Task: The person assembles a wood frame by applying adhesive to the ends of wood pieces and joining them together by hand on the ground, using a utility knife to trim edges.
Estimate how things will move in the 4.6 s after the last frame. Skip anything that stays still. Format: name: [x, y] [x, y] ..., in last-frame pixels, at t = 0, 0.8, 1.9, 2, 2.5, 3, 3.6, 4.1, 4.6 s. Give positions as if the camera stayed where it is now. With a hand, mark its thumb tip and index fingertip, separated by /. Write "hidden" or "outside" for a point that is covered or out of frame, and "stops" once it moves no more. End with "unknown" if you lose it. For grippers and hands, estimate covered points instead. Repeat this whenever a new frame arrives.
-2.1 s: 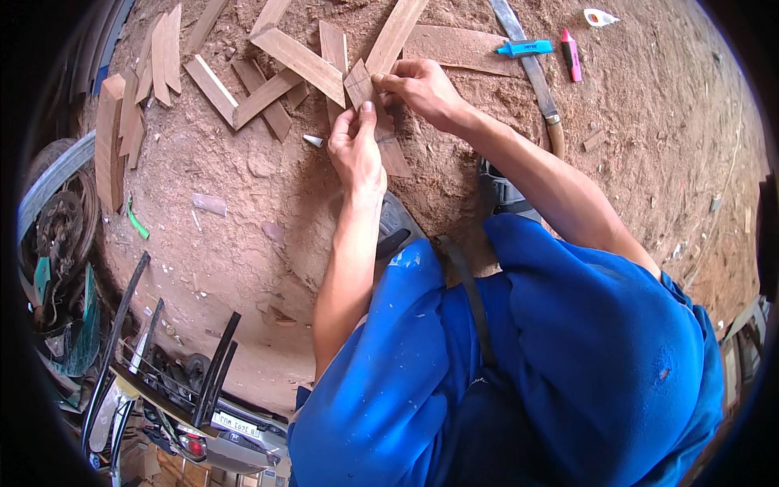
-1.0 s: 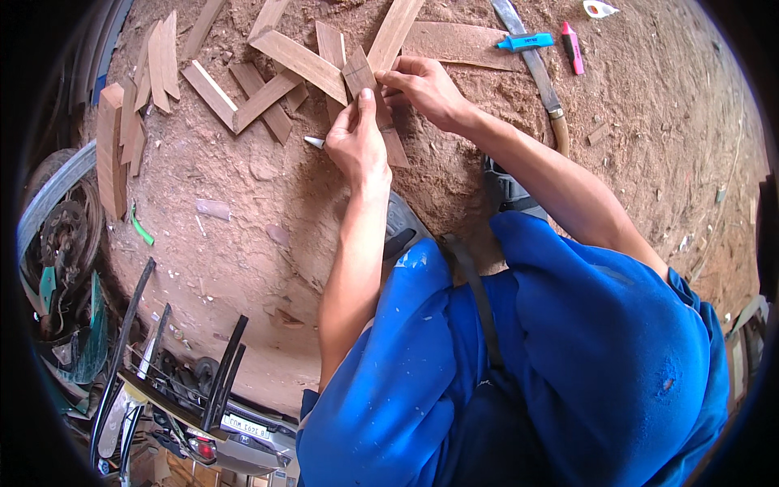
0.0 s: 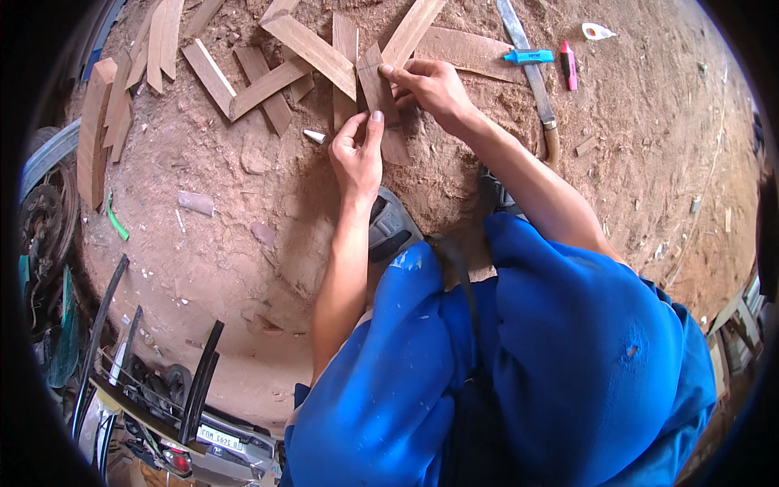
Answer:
pencil-marked wood strip: [382, 103] [451, 159] stops
four-piece wood frame: [313, 52] [313, 52] outside outside outside hidden outside hidden hidden
left hand: [376, 113]/[380, 111] [332, 118]/[340, 115] [213, 110]/[233, 83] [210, 101]/[233, 74] outside outside/[290, 3] outside/[289, 10] [141, 13]/outside [143, 67]/[223, 9]
right hand: [384, 71]/[388, 83] [482, 87]/[488, 79] [513, 53]/[512, 36] [515, 1]/[488, 20] [532, 15]/[522, 2] outside outside outside outside

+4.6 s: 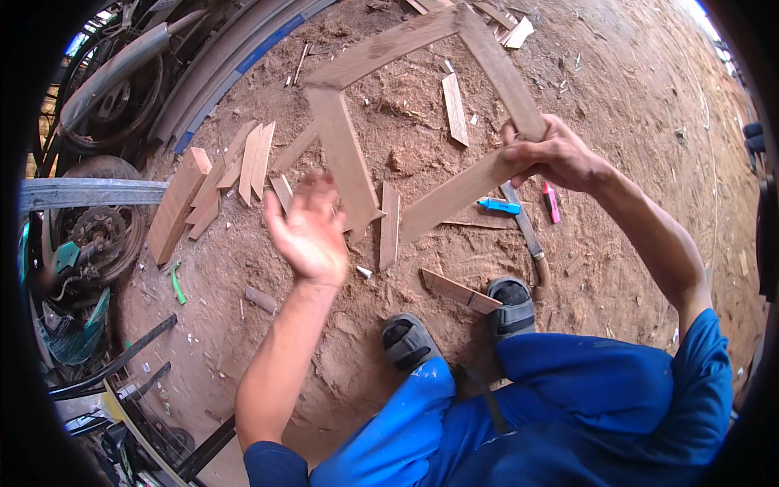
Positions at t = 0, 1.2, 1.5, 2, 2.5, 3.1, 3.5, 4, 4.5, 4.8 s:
pencil-marked wood strip: [460, 292] [460, 292] [460, 292] [460, 292] [460, 292] [471, 298] [355, 225] [298, 200] [227, 105] [219, 161]
four-piece wood frame: [383, 49] [399, 103] [390, 129] [256, 88] stops
V-shaped two-piece wood joint: [284, 192] [284, 192] [284, 192] [284, 192] [284, 192] [284, 192] [284, 192] [314, 224] [225, 155] [214, 152]
brown mitered wood strip: hidden hidden hidden hidden hidden hidden [455, 124] [467, 209] [497, 229] [473, 235]
brown mitered wood strip: hidden hidden hidden hidden hidden hidden [455, 122] [468, 201] [496, 223] [472, 229]
left hand: [267, 199]/[316, 177] [312, 183]/[360, 170] [366, 216]/[371, 204] [331, 211]/[337, 207] [332, 291]/[336, 288] [455, 301]/[474, 281] [350, 246]/[340, 220] [326, 230]/[319, 211] [226, 161]/[217, 143] [240, 175]/[223, 152]
right hand: [507, 149]/[509, 143] [507, 186]/[503, 173] [484, 169]/[471, 170] [498, 91]/[497, 87] [489, 38]/[476, 29] [467, 60]/[460, 51] [474, 128]/[473, 116] [496, 196]/[500, 176] [524, 227]/[529, 206] [503, 235]/[507, 217]

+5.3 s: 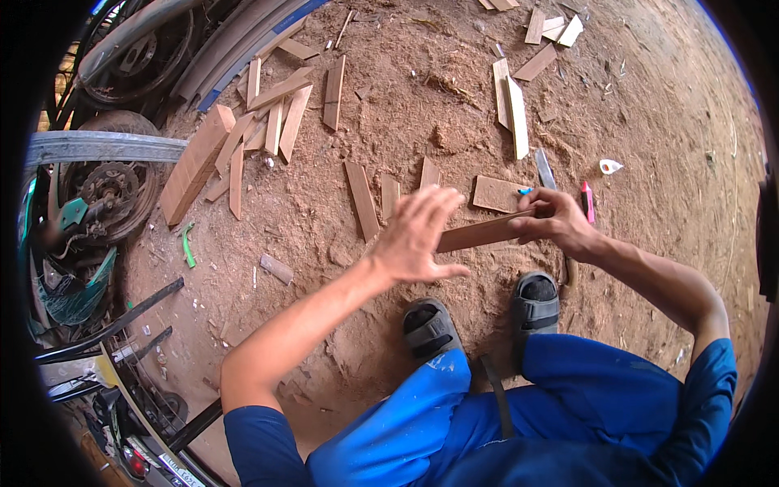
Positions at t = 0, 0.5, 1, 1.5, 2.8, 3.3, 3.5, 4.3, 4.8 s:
brown mitered wood strip: [484, 234] [466, 239] [452, 212] [475, 209] [473, 238] [462, 237] [461, 237] [452, 236] [445, 236]
brown mitered wood strip: [484, 226] [478, 229] [525, 231] [501, 195] [530, 177] [526, 182] [527, 183] [521, 185] [515, 190]
left hand: [474, 270]/[464, 198] [474, 263]/[465, 233] [465, 229]/[445, 204] [480, 219]/[467, 206] [467, 215]/[464, 220] [455, 212]/[451, 213] [456, 210]/[454, 213] [457, 194]/[456, 195] [458, 186]/[458, 190]
right hand: [515, 223]/[521, 210] [492, 245]/[488, 214] [505, 211]/[503, 187] [498, 205]/[496, 183] [490, 204]/[478, 186] [484, 204]/[473, 183] [485, 205]/[473, 183] [476, 209]/[464, 191] [475, 205]/[464, 185]

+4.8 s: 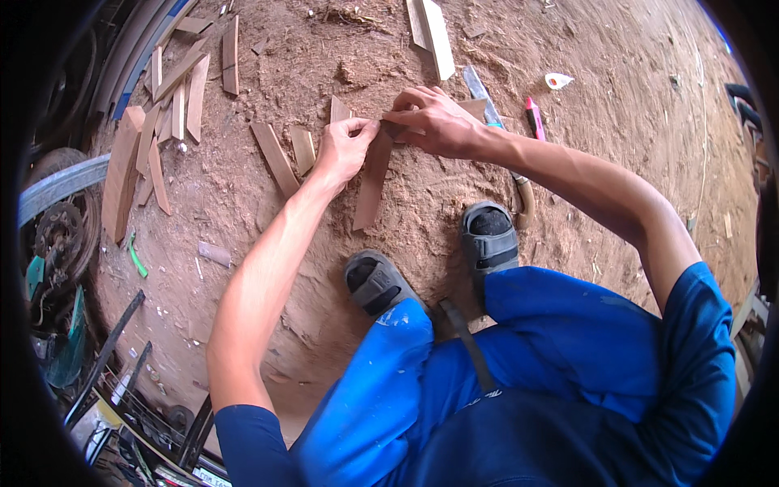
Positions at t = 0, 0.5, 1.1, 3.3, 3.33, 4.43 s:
brown mitered wood strip: [372, 179] [354, 178] [355, 172] [359, 184] [359, 184] [352, 190]
brown mitered wood strip: [444, 116] [406, 125] [405, 120] [428, 138] [428, 138] [395, 125]
left hand: [378, 122]/[380, 126] [379, 116]/[377, 123] [379, 110]/[380, 119] [374, 121]/[374, 124] [374, 121]/[375, 124] [361, 130]/[359, 123]
right hand: [399, 140]/[383, 119] [397, 143]/[390, 113] [394, 140]/[388, 111] [388, 125]/[385, 118] [388, 125]/[386, 119] [395, 143]/[373, 121]

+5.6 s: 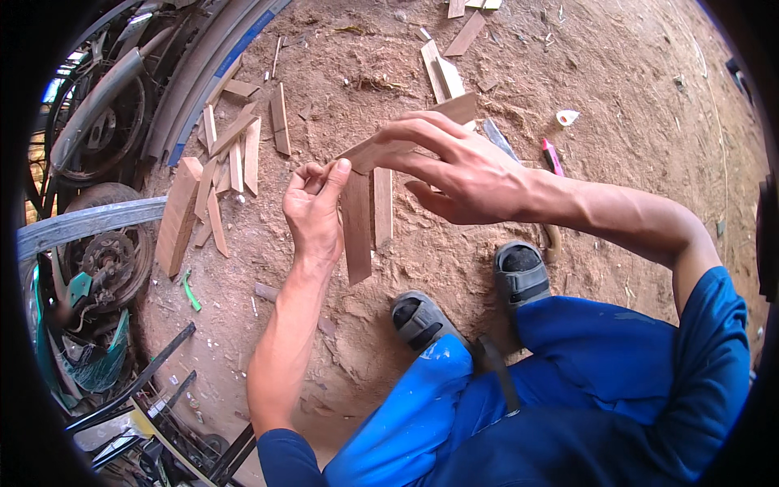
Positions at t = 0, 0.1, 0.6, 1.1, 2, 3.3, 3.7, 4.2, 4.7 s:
brown mitered wood strip: [357, 226] [352, 225] [387, 199] [416, 196] [440, 164] [451, 163] [452, 179] [455, 185] [428, 211]
brown mitered wood strip: [408, 131] [392, 118] [382, 68] [356, 87] [357, 130] [346, 149] [369, 167] [374, 174] [353, 190]
left hand: [340, 166]/[322, 165] [325, 162]/[307, 165] [327, 144]/[319, 132] [342, 175]/[334, 165] [369, 196]/[360, 177] [390, 196]/[386, 189] [403, 204]/[399, 199] [408, 211]/[401, 208] [380, 233]/[374, 228]
right hand: [420, 184]/[383, 158] [424, 192]/[403, 169] [384, 185]/[381, 175] [402, 182]/[390, 180] [450, 148]/[448, 137] [466, 153]/[464, 143] [466, 168]/[467, 165] [465, 175]/[465, 175] [466, 141]/[484, 148]

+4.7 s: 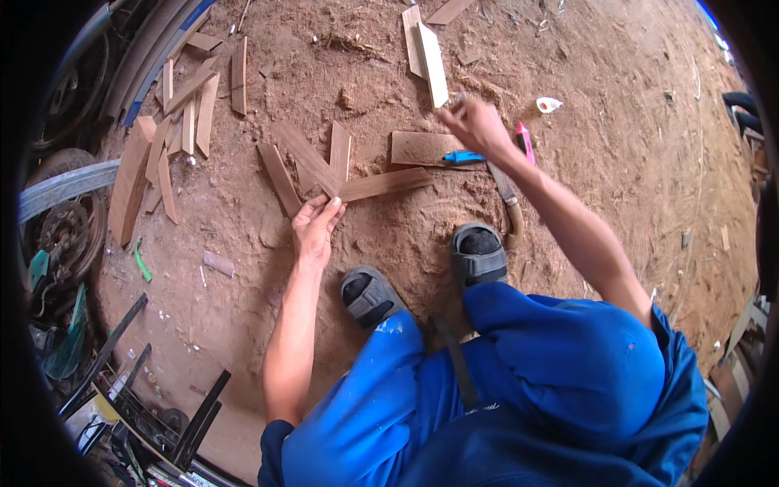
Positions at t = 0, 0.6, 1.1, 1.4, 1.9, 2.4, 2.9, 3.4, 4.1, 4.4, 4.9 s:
brown mitered wood strip: [385, 184] [374, 175] [372, 173] [371, 168] [371, 150] [371, 154] [372, 158] stops
brown mitered wood strip: [307, 157] [296, 148] [292, 148] [292, 137] [299, 115] [302, 119] [304, 123] stops
pale mitered wood strip: [432, 66] [437, 110] [431, 121] [429, 120] [436, 113] [433, 116] [434, 119] [434, 126] stops
left hand: [332, 204]/[326, 198] [320, 195]/[315, 188] [317, 193]/[313, 187] [315, 182]/[313, 176] [313, 159]/[308, 152] [315, 161]/[310, 156] [317, 164]/[312, 159] stops
right hand: [433, 114]/[451, 123] [433, 138]/[433, 138] [427, 145]/[429, 136] [425, 148]/[434, 127] [430, 141]/[448, 120] [428, 148]/[451, 113] [427, 149]/[453, 112] [408, 75]/[429, 61] [439, 80]/[443, 61] [439, 79]/[446, 65] [439, 76]/[450, 69]

